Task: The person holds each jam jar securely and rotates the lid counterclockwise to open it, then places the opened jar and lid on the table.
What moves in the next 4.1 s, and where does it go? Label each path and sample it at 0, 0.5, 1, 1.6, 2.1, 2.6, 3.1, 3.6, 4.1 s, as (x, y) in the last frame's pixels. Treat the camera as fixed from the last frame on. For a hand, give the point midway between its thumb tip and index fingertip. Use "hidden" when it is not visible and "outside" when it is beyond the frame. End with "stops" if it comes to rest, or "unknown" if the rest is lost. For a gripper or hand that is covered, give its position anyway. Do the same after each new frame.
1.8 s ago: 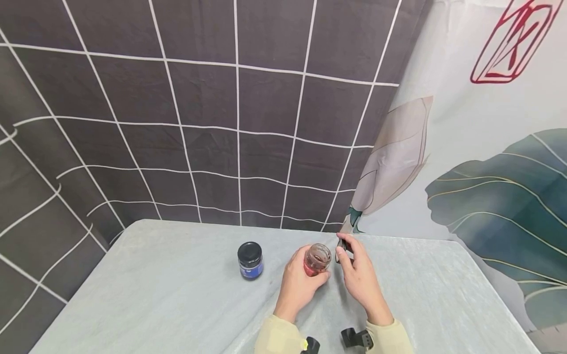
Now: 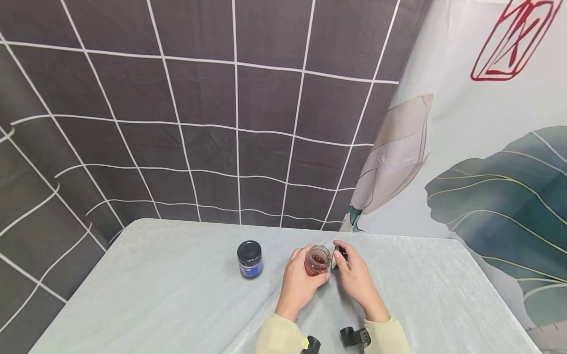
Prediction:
black lid with white inside: (338, 257) (337, 261) (336, 267) stops
right hand: (339, 248) (338, 253) (339, 255) (336, 267) (339, 268) stops

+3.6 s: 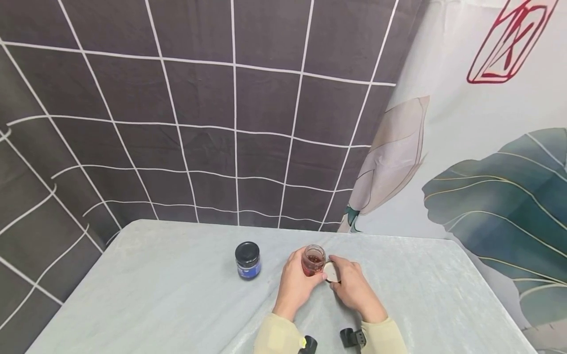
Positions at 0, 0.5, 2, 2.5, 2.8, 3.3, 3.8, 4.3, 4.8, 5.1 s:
left hand: (320, 262) (320, 261) (319, 256) (316, 252) (314, 251) (310, 246) (297, 243) (281, 244) (268, 244) (262, 245)
right hand: (337, 272) (337, 271) (349, 253) (352, 247) (350, 246) (346, 244) (344, 244) (338, 246) (331, 248) (326, 249)

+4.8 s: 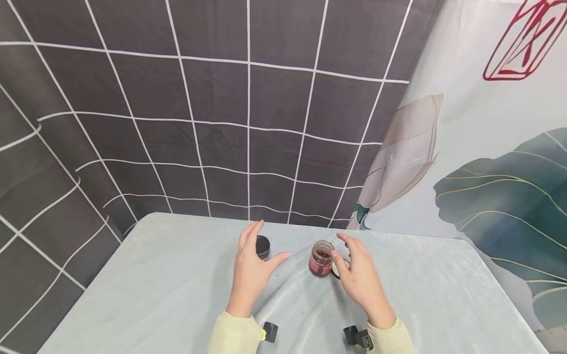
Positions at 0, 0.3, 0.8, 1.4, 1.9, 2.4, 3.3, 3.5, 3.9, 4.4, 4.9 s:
left hand: (278, 238) (272, 239) (265, 241) (259, 244) (258, 247) (258, 249) (262, 252) stops
right hand: (340, 243) (335, 244) (325, 244) (319, 243) (310, 240) (298, 240) (285, 243) (284, 244) stops

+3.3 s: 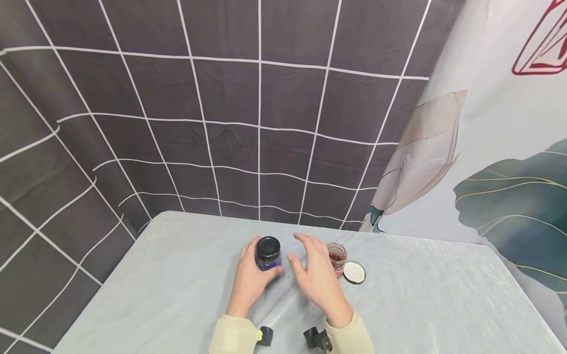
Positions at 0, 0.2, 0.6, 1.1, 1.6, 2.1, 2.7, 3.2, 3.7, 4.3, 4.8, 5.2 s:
blue-label jam jar with black lid: (268, 254) (269, 253) (270, 254) (270, 253) (271, 253) (272, 253) (275, 252) (277, 251) (281, 250) (283, 251) (286, 251) (287, 252)
left hand: (272, 253) (274, 253) (275, 254) (274, 257) (275, 256) (276, 255) (277, 253) (280, 252) (283, 251) (285, 252) (288, 254) (290, 255)

